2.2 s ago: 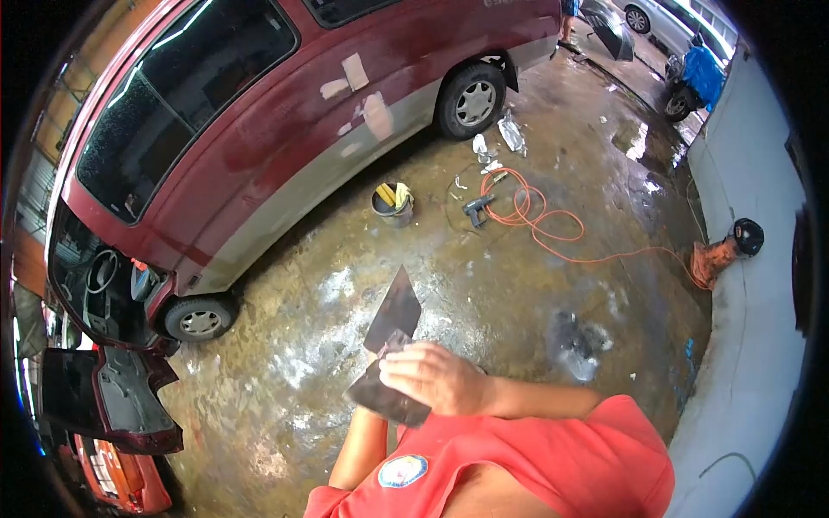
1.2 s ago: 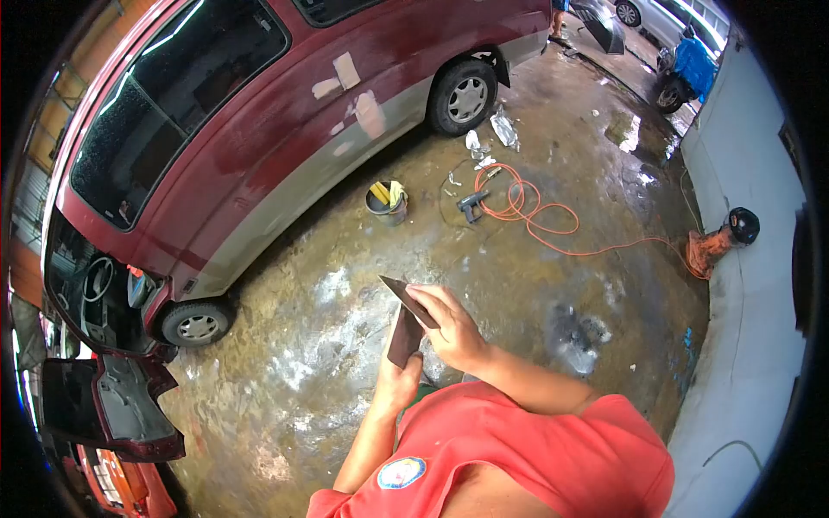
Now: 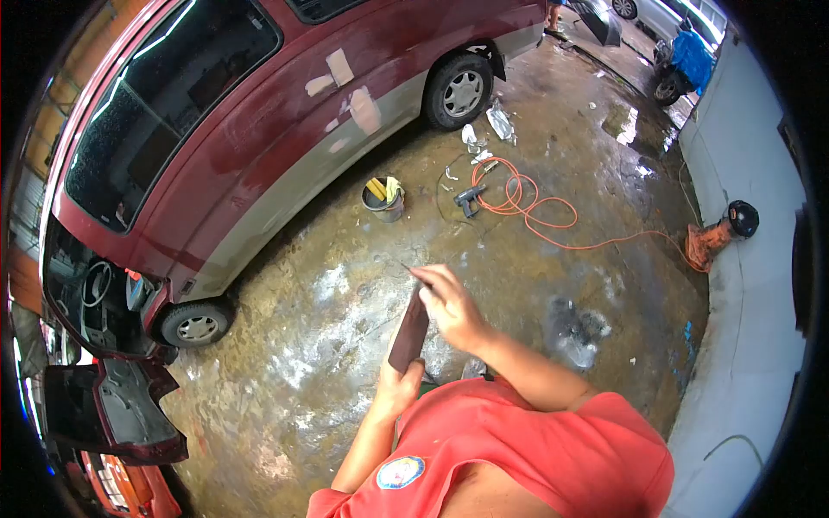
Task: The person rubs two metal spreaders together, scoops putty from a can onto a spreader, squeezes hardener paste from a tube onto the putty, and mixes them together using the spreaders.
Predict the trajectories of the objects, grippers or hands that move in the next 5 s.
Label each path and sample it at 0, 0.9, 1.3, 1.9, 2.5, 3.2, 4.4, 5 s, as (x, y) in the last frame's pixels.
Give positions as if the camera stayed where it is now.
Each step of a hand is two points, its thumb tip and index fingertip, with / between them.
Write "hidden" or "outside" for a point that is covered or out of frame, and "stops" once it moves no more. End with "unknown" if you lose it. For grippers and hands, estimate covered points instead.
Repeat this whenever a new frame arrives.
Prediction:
shiny metal spreader: (409, 333) (389, 303) (368, 296) (381, 305) (398, 310) (378, 310) (381, 292) (399, 293)
dark stained metal spreader: (420, 278) (411, 280) (403, 321) (408, 303) (427, 281) (427, 263) (446, 343) (401, 374)
left hand: (412, 360)/(407, 316) (394, 315)/(387, 291) (386, 316)/(378, 288) (388, 320)/(385, 293) (397, 322)/(392, 294) (369, 323)/(376, 303) (392, 311)/(363, 276) (421, 335)/(421, 314)
right hand: (425, 307)/(416, 279) (421, 315)/(417, 303) (425, 323)/(423, 318) (427, 315)/(425, 308) (430, 308)/(429, 298) (440, 282)/(438, 273) (454, 366)/(429, 322) (428, 366)/(405, 344)

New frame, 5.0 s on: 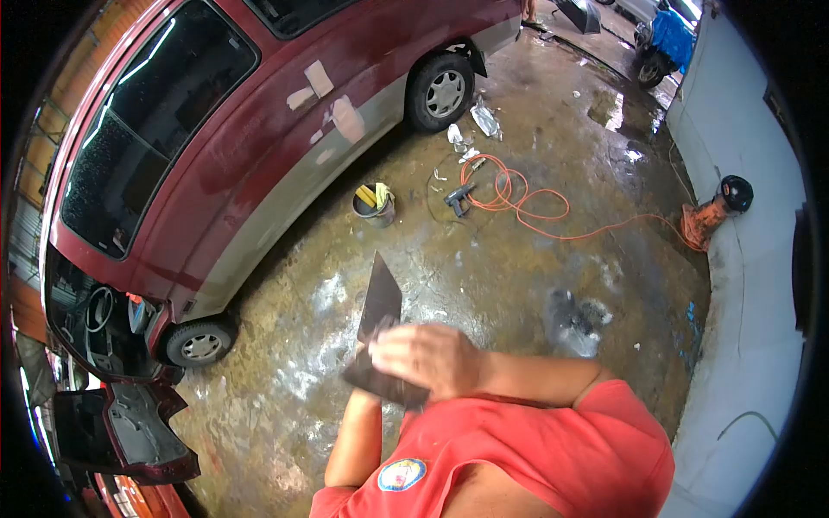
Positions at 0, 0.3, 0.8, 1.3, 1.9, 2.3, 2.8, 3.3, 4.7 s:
shiny metal spreader: (381, 298) (386, 298) (383, 302) (411, 339) (392, 350) (387, 339) (403, 341) (375, 310) (326, 399)
dark stained metal spreader: (382, 377) (382, 356) (382, 355) (395, 270) (437, 303) (413, 358) (437, 263) (425, 344) (425, 301)
left hand: (405, 337)/(404, 317) (407, 341)/(403, 314) (406, 350)/(405, 323) (414, 361)/(411, 321) (373, 348)/(387, 337) (371, 360)/(378, 324) (405, 357)/(400, 338) (379, 329)/(376, 315) (325, 415)/(311, 400)
right hand: (410, 367)/(383, 347) (410, 349)/(385, 332) (410, 366)/(382, 342) (411, 299)/(407, 281) (444, 326)/(431, 302) (440, 352)/(422, 340) (440, 247)/(444, 235) (422, 318)/(423, 308) (426, 294)/(428, 290)

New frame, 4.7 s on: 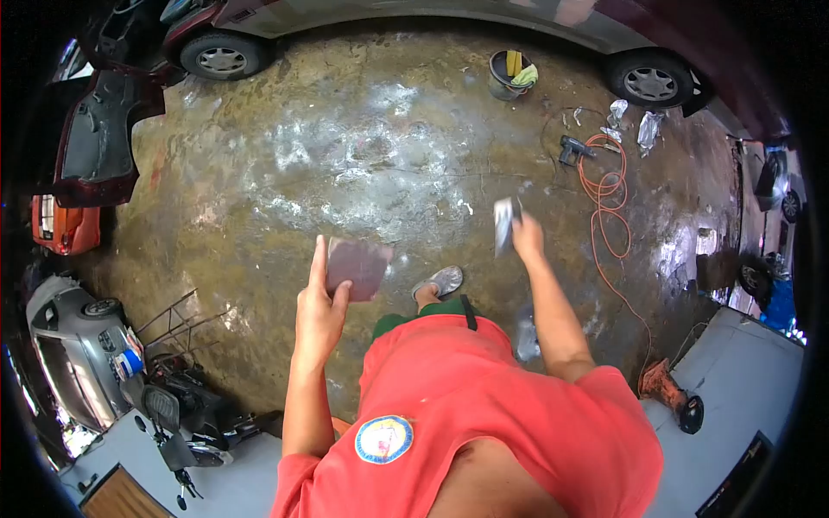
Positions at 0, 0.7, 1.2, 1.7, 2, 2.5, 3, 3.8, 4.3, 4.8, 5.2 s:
shiny metal spreader: (358, 269) (503, 156) (550, 187) (380, 142) (413, 147) (369, 147) (376, 135) (398, 131) (311, 174) (355, 152) (380, 147)
dark stained metal spreader: (505, 224) (442, 149) (455, 137) (430, 104) (390, 146) (424, 111) (397, 114) (377, 144) (403, 120) (404, 126) (392, 140)
left hand: (341, 288)/(337, 256) (448, 196)/(455, 177) (422, 180)/(456, 153) (401, 157)/(424, 143) (378, 185)/(414, 134) (383, 178)/(413, 143) (379, 169)/(415, 106) (372, 177)/(399, 123) (351, 177)/(399, 135) (365, 189)/(401, 114) (349, 193)/(402, 122)
right hand: (514, 222)/(517, 218) (473, 181)/(462, 176) (560, 207)/(558, 188) (381, 176)/(385, 127) (409, 184)/(418, 130) (368, 188)/(373, 137) (362, 181)/(367, 136) (394, 167)/(411, 120) (334, 200)/(321, 160) (343, 183)/(362, 147) (373, 165)/(393, 138)

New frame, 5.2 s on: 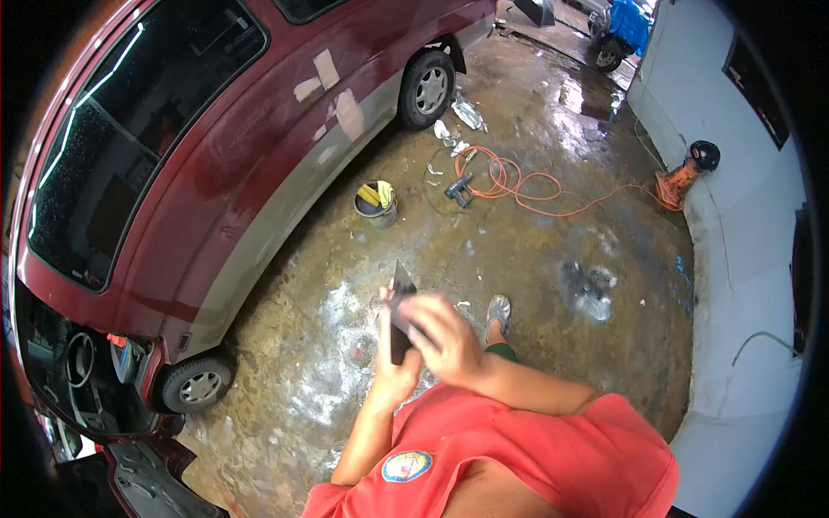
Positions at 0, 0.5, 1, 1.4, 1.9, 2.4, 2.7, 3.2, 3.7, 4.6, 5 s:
shiny metal spreader: (408, 316) (409, 314) (434, 262) (396, 350) (398, 339) (411, 304) (405, 301) (382, 353) (408, 317) (412, 344) (408, 339)
dark stained metal spreader: (402, 311) (400, 310) (427, 345) (399, 290) (402, 294) (400, 331) (400, 330) (392, 299) (403, 314) (403, 302) (402, 302)
left hand: (415, 358)/(395, 298) (406, 350)/(380, 292) (416, 384)/(426, 318) (414, 321)/(395, 276) (420, 341)/(403, 291) (409, 356)/(391, 304) (411, 351)/(394, 301) (418, 352)/(404, 308) (419, 352)/(404, 313) (410, 352)/(411, 319) (414, 352)/(410, 309)
right hand: (414, 327)/(408, 306) (416, 328)/(410, 306) (441, 277)/(435, 260) (420, 365)/(396, 345) (418, 356)/(399, 338) (422, 319)/(409, 292) (413, 317)/(404, 290) (401, 367)/(389, 341) (414, 336)/(406, 315) (416, 356)/(403, 333) (417, 340)/(410, 322)

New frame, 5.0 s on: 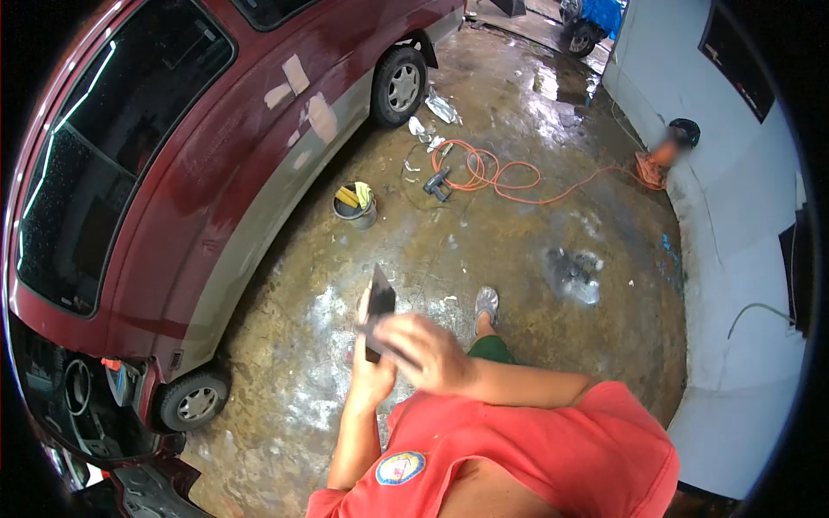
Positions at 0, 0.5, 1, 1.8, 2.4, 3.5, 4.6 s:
shiny metal spreader: (385, 341) (383, 339) (407, 261) (437, 282) (380, 369) (431, 249) (399, 347)
dark stained metal spreader: (380, 303) (380, 297) (417, 335) (391, 333) (383, 305) (413, 337) (358, 301)
left hand: (396, 352)/(388, 309) (398, 352)/(389, 297) (417, 360)/(414, 302) (366, 332)/(370, 313) (407, 340)/(392, 300) (411, 349)/(408, 320) (353, 332)/(361, 298)
right hand: (394, 341)/(386, 323) (391, 350)/(381, 328) (417, 278)/(416, 265) (445, 295)/(433, 277) (395, 370)/(376, 349) (435, 261)/(430, 243) (428, 357)/(401, 336)

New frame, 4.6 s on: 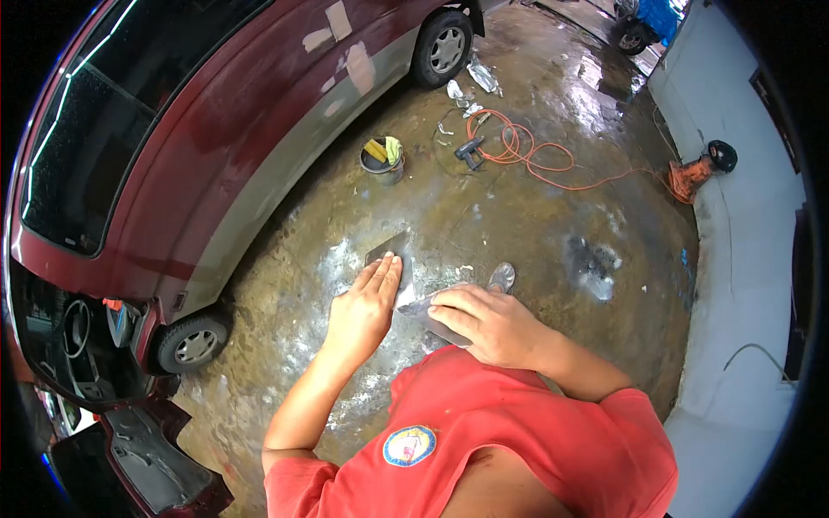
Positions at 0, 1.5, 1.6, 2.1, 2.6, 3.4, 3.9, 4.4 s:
shiny metal spreader: (433, 319) (477, 278) (479, 270) (436, 301) (470, 254) (403, 266) (417, 265) (414, 280)
dark stained metal spreader: (391, 262) (385, 271) (377, 284) (389, 319) (298, 338) (436, 221) (404, 338) (437, 296)
left hand: (381, 294)/(395, 259) (376, 300)/(385, 272) (365, 307)/(378, 279) (371, 337)/(380, 319) (294, 360)/(264, 337) (409, 289)/(411, 270) (425, 283)/(404, 241) (420, 307)/(415, 254)
right hand: (462, 333)/(438, 308) (485, 268)/(481, 246) (487, 270)/(481, 255) (443, 304)/(435, 295) (481, 255)/(482, 250) (454, 270)/(434, 280) (435, 335)/(411, 319) (439, 319)/(422, 290)

